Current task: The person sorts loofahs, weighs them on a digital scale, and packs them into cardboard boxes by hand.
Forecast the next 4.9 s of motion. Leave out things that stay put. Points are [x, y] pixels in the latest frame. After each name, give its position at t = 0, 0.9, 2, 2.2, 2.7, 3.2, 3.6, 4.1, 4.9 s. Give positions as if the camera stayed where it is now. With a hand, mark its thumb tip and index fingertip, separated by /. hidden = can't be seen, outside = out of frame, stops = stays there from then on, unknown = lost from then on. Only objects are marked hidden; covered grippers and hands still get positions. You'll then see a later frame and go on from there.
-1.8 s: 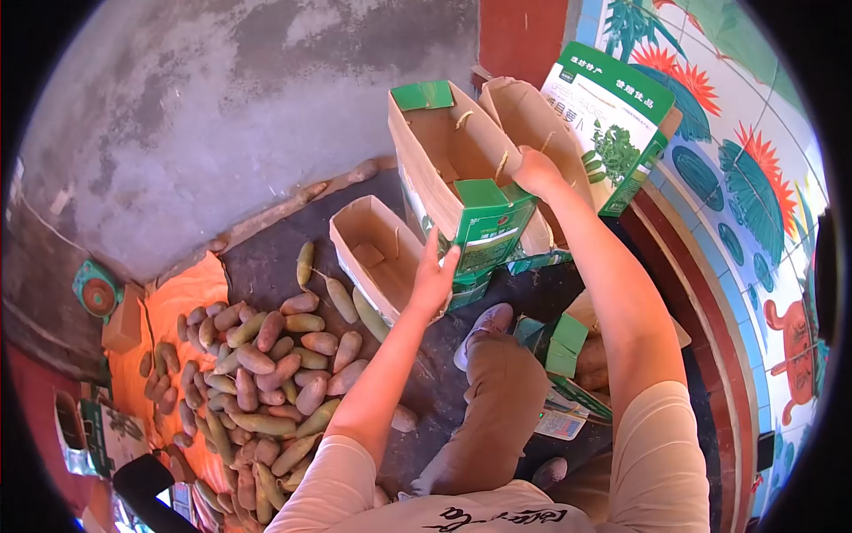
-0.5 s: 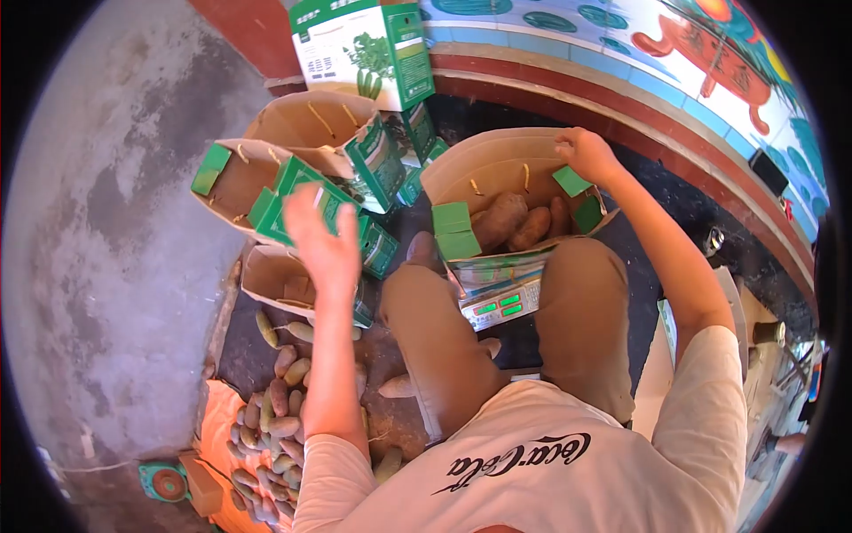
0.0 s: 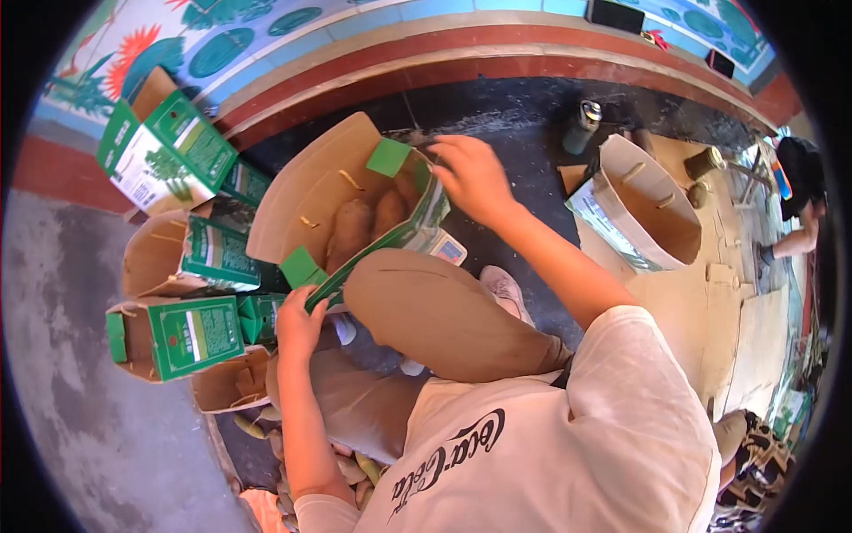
green carton filled with loofahs: [353, 213] [349, 216] [393, 221] [477, 224] [675, 314] [615, 309] [615, 309] [615, 309] hidden
open carton with brown flaps and yellow handles: [636, 207] [517, 144] [512, 122] [512, 122] [512, 122] [512, 122] [488, 129] [475, 153] [324, 255]
left hand: [324, 303]/[315, 290] [324, 299]/[317, 291] [384, 299]/[379, 301] [456, 309]/[455, 312] [633, 334]/[633, 333] [376, 243]/[374, 230] [301, 313]/[285, 301] [302, 317]/[283, 312] [270, 367]/[252, 365]
right hand: [439, 170]/[437, 149] [504, 174]/[502, 171] [410, 142]/[414, 134] [539, 150]/[552, 145] [729, 286]/[735, 292] [679, 197]/[676, 181] [519, 164]/[516, 149] [518, 175]/[520, 165] [394, 248]/[387, 240]

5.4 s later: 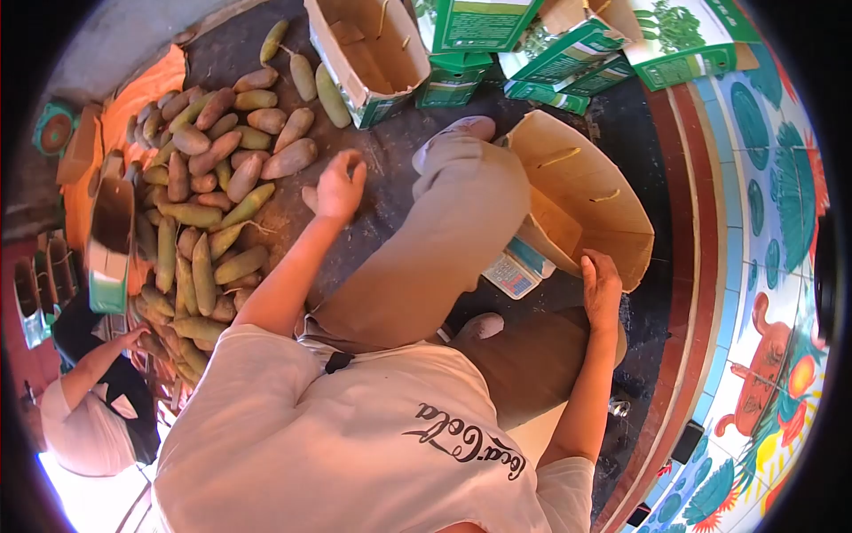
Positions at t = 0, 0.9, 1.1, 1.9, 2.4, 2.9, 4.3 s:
open carton with brown flaps and yellow handles: [579, 200] [574, 187] [578, 188] [576, 204] [586, 209] [585, 208] [595, 223]
thick brown loofah: hidden hidden hidden [423, 90] [592, 202] [559, 212] [574, 239]
left hand: [363, 165]/[358, 156] [408, 261]/[408, 243] [412, 257]/[403, 241] [427, 113]/[391, 92] [587, 213]/[573, 162] [559, 217]/[552, 188] [567, 179]/[584, 157]
right hand: [586, 258]/[588, 254] [566, 249]/[571, 248] [560, 250]/[568, 245] [546, 251]/[545, 237] [547, 250]/[552, 234] [547, 250]/[551, 238] [578, 256]/[585, 245]

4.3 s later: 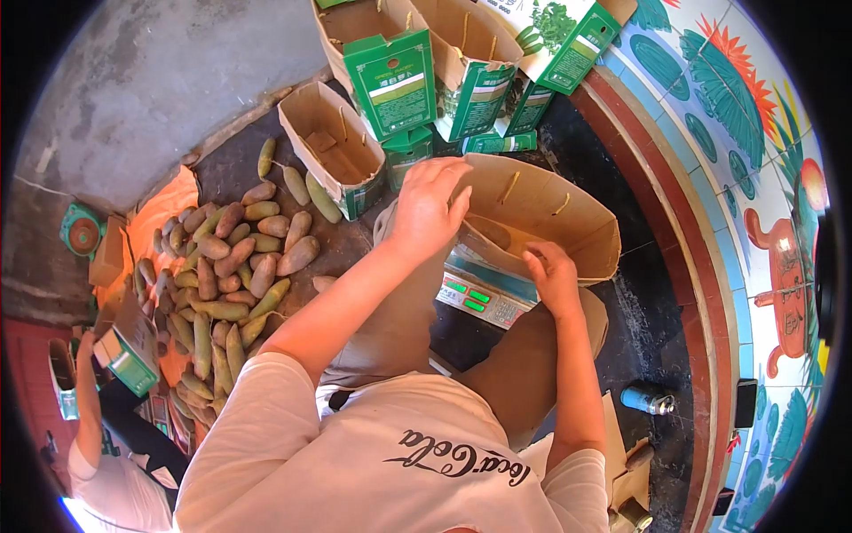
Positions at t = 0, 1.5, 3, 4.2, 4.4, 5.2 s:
left hand: [465, 191]/[467, 169] [450, 188]/[447, 172] [455, 189]/[450, 172] [460, 190]/[456, 177] [459, 190]/[453, 176] [326, 246]/[323, 239]
right hand: [527, 256]/[532, 247] [403, 517]/[374, 460] unknown

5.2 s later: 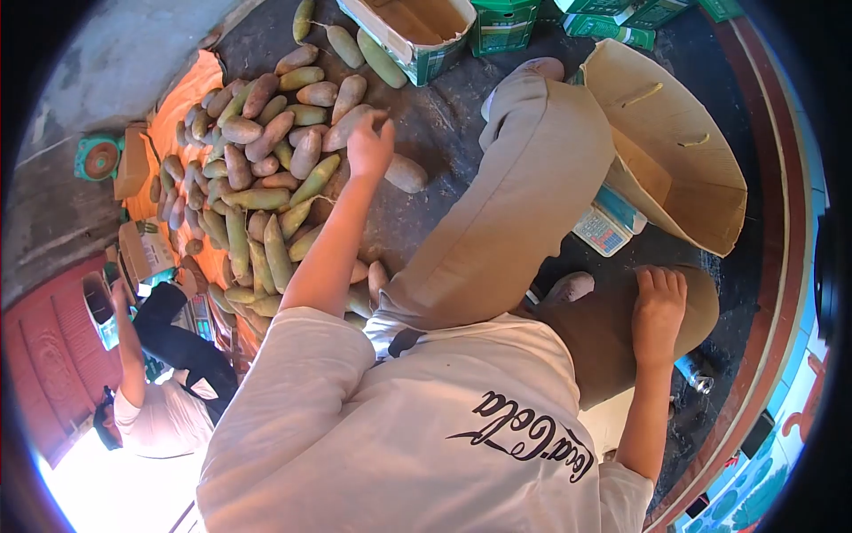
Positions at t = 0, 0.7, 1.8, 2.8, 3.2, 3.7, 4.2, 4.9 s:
tapered pinkish-brown loofah: [405, 173] [391, 169] [542, 20] [592, 132] stops
left hand: [390, 123]/[385, 115] [416, 183]/[423, 171] [591, 9]/outside [420, 104]/[416, 88] [378, 252]/[374, 241] [383, 284]/[384, 261] [389, 281]/[388, 271] [393, 293]/[384, 279]
right hand: [647, 287]/[643, 270] [646, 213]/[655, 191] [633, 203]/[641, 199] stops

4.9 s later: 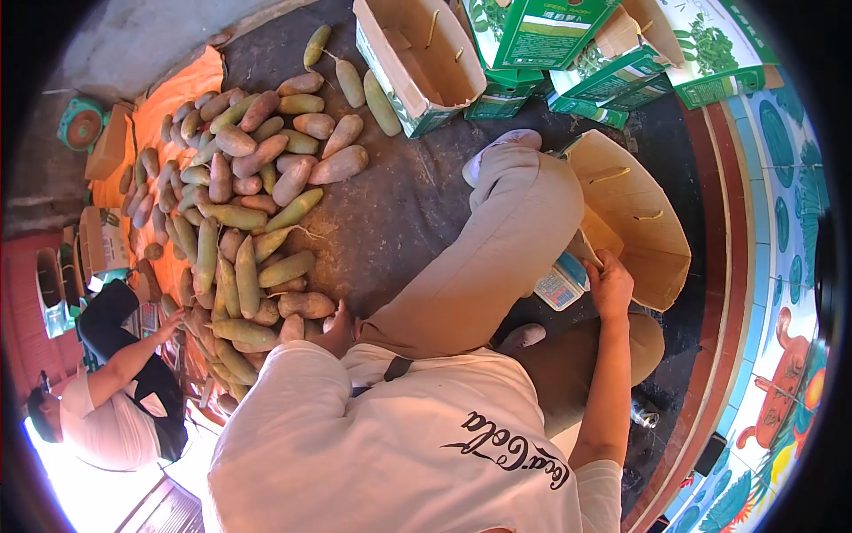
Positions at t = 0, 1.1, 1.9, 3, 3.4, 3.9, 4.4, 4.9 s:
long reddish-brown loofah: hidden [368, 152] [609, 221] [590, 215] stops
large purplish-brown loofah: hidden [359, 259] [359, 259] [359, 259] [404, 176] [403, 180] [419, 196] [440, 185]
left hand: [355, 332]/[346, 318] [396, 188]/[376, 181] [645, 227]/[671, 206] [359, 237]/[343, 205] [396, 195]/[403, 169] [419, 200]/[419, 186] [398, 201]/[405, 179] [402, 176]/[374, 137]

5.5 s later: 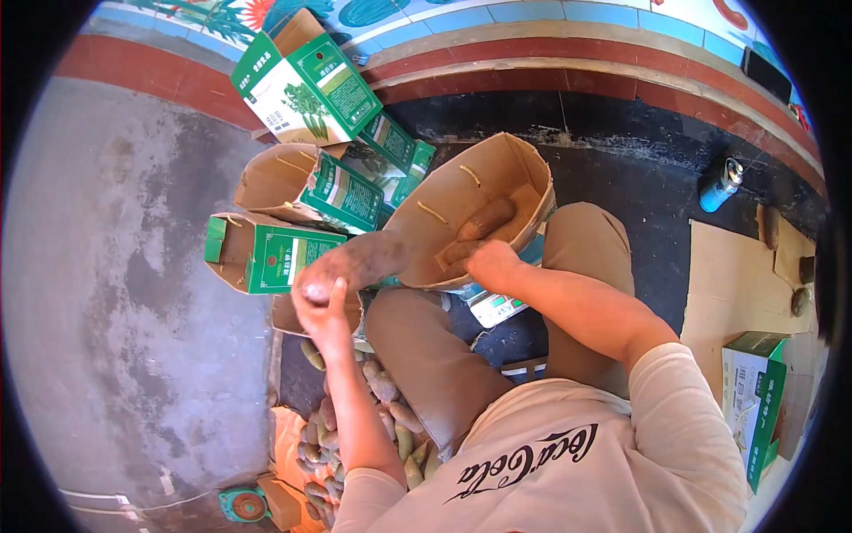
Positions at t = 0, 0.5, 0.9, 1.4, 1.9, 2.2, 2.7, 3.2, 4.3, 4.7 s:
open carton with brown flaps and yellow handles: [473, 216] [469, 218] [461, 224] [455, 226] [448, 228] [456, 238] [477, 204] [449, 232] [342, 332] [266, 433]
large purplish-brown loofah: [353, 266] [332, 292] [364, 384] [438, 410] [438, 410] [438, 410] hidden hidden hidden hidden
left hand: [341, 281]/[305, 268] [315, 312]/[286, 308] [354, 383]/[335, 391] [414, 412]/[402, 414] [395, 392]/[390, 388] [345, 391]/[338, 383] [407, 307]/[390, 289] [484, 280]/[474, 273] [304, 469]/[293, 456] [193, 509]/[168, 479]
right hand: [482, 272]/[481, 272] [482, 270]/[481, 270] [480, 273]/[479, 267] [480, 277]/[479, 265] [478, 270]/[474, 259] [486, 276]/[483, 263] [540, 179]/[547, 162] [533, 185]/[541, 186] [514, 211]/[485, 213] [345, 284]/[312, 295]

